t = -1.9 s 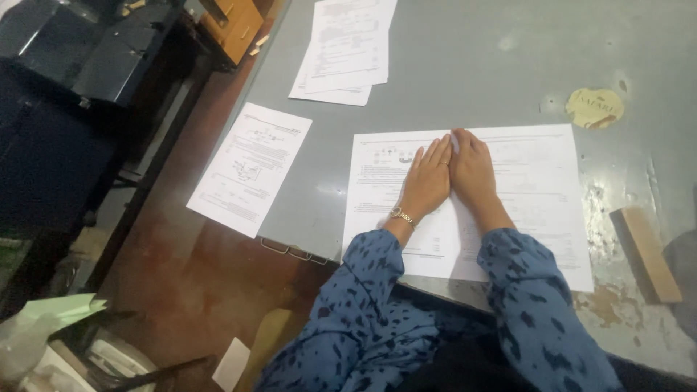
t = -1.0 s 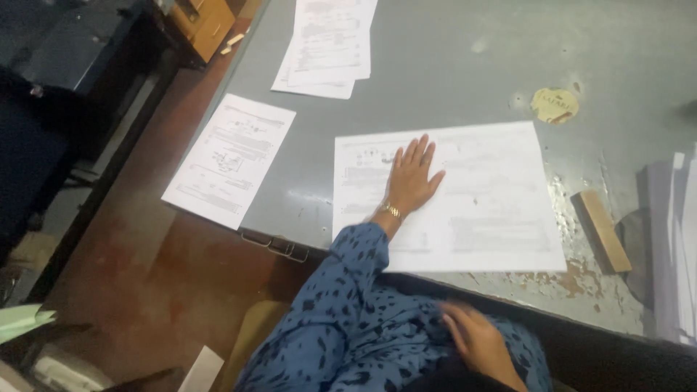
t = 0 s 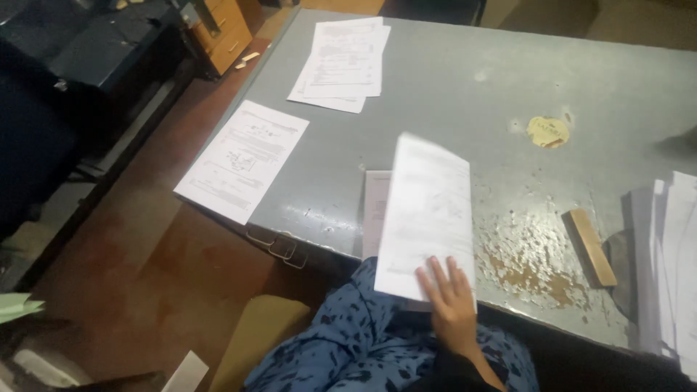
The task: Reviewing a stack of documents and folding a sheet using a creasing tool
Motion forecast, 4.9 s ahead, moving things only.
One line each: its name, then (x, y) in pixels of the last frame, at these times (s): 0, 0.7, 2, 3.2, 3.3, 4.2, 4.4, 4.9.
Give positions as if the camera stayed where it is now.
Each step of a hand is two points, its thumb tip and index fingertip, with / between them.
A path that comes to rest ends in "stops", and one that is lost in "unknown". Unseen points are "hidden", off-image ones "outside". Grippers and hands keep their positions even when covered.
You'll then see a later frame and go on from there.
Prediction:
large printed paper sheets: (427, 223) (427, 231) (490, 243) (471, 206) (471, 197) (472, 192) (471, 189) (460, 195)
left hand: (434, 202)/(447, 182) (364, 280)/(370, 296) (388, 179)/(385, 176) (362, 207)/(364, 192) (365, 208)/(367, 191) (379, 213)/(367, 193) (379, 211)/(368, 193) (375, 201)/(353, 175)
right hand: (448, 295)/(421, 271) (445, 295)/(421, 277) (552, 301)/(555, 301) (372, 220)/(363, 198) (380, 213)/(366, 194) (432, 150)/(425, 140) (444, 139)/(436, 129) (420, 166)/(412, 153)

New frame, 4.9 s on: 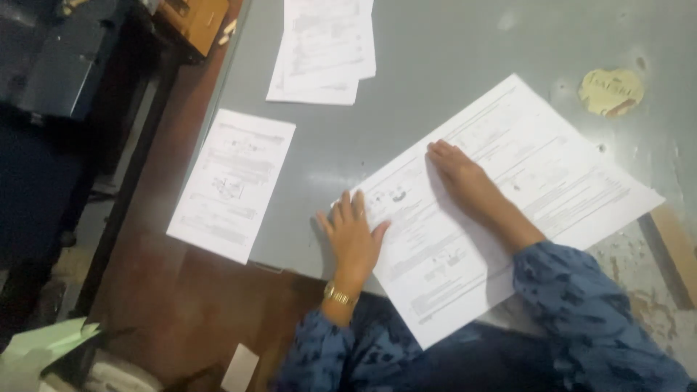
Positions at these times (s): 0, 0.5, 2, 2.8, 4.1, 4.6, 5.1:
large printed paper sheets: (495, 207) (492, 201) (504, 257) (509, 235) (440, 250) (436, 252) (435, 257)
left hand: (388, 223)/(357, 194) (438, 194)/(434, 165) (471, 252)/(453, 208) (483, 239)/(463, 180) (337, 162)/(364, 177) (363, 194)/(361, 190) (362, 202)/(355, 184)
right hand: (440, 169)/(428, 152) (472, 127)/(468, 109) (553, 313)/(553, 312) (573, 266)/(606, 266) (498, 319)/(456, 298) (491, 317)/(454, 301) (497, 322)/(453, 308)

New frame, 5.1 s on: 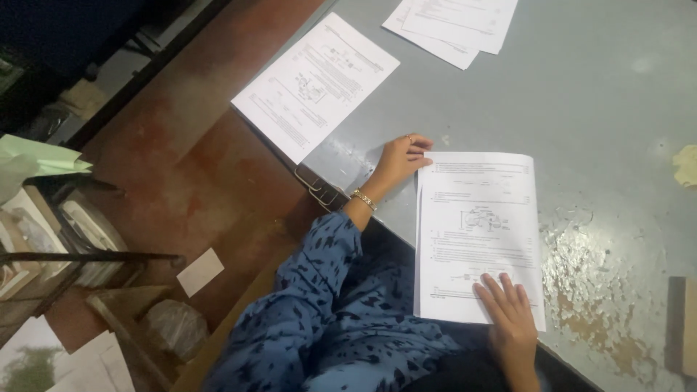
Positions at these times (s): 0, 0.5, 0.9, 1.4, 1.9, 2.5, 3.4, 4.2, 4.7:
large printed paper sheets: (479, 240) (480, 238) (481, 242) (482, 241) (475, 240) (486, 316) (512, 346) (512, 326) (540, 326)
left hand: (431, 164)/(432, 145) (411, 157)/(415, 162) (411, 154)/(419, 161) (419, 163)/(424, 157) (437, 156)/(434, 154) (499, 269)/(504, 263) (509, 296)/(517, 280) (486, 250)/(482, 248) (485, 200)/(483, 193)
right hand: (507, 317)/(478, 288) (514, 323)/(485, 289) (509, 325)/(485, 293) (510, 324)/(485, 293) (472, 326)/(465, 295) (558, 312)/(559, 305) (578, 332)/(578, 333) (563, 323)/(576, 311) (669, 326)/(691, 383)

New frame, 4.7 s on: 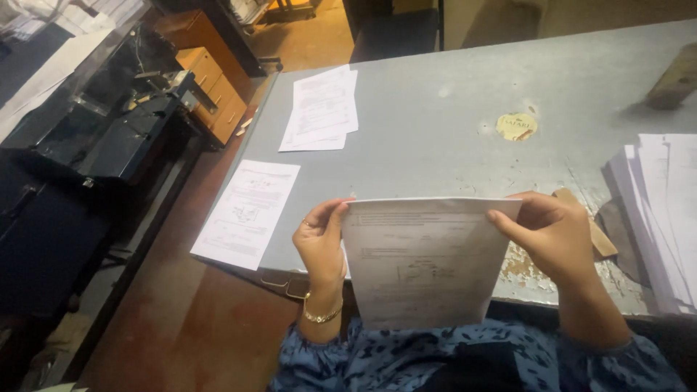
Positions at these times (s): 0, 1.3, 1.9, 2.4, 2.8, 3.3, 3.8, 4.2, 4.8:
large printed paper sheets: (427, 261) (435, 201) (426, 211) (423, 210) (428, 213) (424, 208) (429, 206) (427, 208) (427, 212)
wooden creasing block: (590, 228) (590, 228) (590, 228) (590, 228) (586, 215) (476, 161) (481, 195) (501, 265) (433, 183)
left hand: (345, 205)/(342, 201) (391, 146)/(387, 139) (437, 178)/(417, 166) (440, 180)/(416, 161) (444, 183)/(429, 157) (431, 182)/(418, 154) (423, 177)/(418, 156) (427, 188)/(417, 155) (420, 183)/(413, 156)
right hand: (491, 213)/(525, 238) (463, 148)/(468, 125) (461, 180)/(450, 172) (458, 186)/(447, 181) (561, 184)/(558, 178) (443, 162)/(441, 152) (452, 208)/(446, 202) (465, 281)/(455, 272) (407, 203)/(399, 194)

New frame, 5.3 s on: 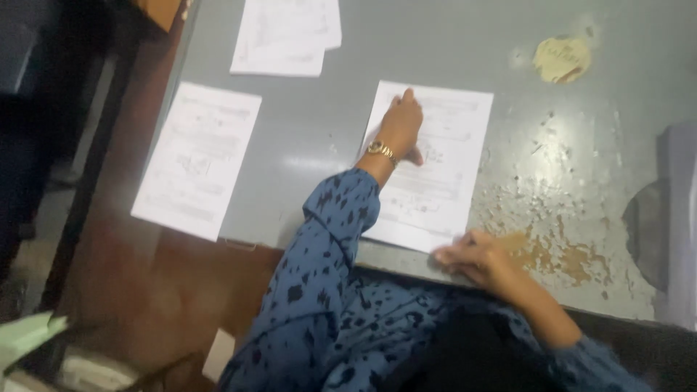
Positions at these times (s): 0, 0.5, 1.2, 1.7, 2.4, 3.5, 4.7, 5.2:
large printed paper sheets: (426, 167) (422, 174) (424, 173) (427, 175) (421, 177) (417, 169) (407, 216) (395, 231)
wooden creasing block: (487, 247) (450, 154) (481, 272) (433, 180) (464, 240) (495, 276) (528, 107) (550, 132)
left hand: (421, 169)/(417, 115) (408, 153)/(414, 107) (415, 161)/(413, 108) (412, 146)/(414, 116) (404, 163)/(420, 116) (453, 165)/(434, 123) (413, 299)/(430, 255) (311, 239)/(320, 222)
right hand: (445, 270)/(436, 260) (413, 167)/(407, 153) (439, 295)/(431, 281) (397, 191)/(388, 182) (421, 246)/(421, 234) (454, 294)/(444, 282) (516, 105)/(503, 82) (657, 241)/(687, 219)

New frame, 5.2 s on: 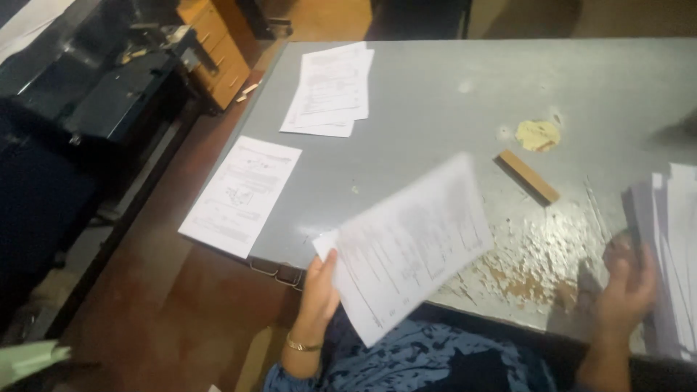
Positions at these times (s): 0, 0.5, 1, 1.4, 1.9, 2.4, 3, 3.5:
wooden creasing block: (528, 176) (526, 172) (469, 191) (481, 207) (514, 230) (472, 202) (576, 271) (571, 269)
left hand: (334, 252)/(341, 242) (367, 224)/(364, 205) (419, 196)/(427, 175) (421, 197)/(431, 178) (420, 199)/(416, 166) (421, 202)/(423, 171) (386, 181)/(375, 162) (365, 295)/(376, 303)
right hand: (623, 263)/(645, 245) (511, 180)/(525, 153) (455, 189)/(433, 184) (462, 209)/(450, 204) (489, 223)/(479, 225) (452, 202)/(441, 197) (560, 268)/(539, 241) (432, 333)/(424, 346)

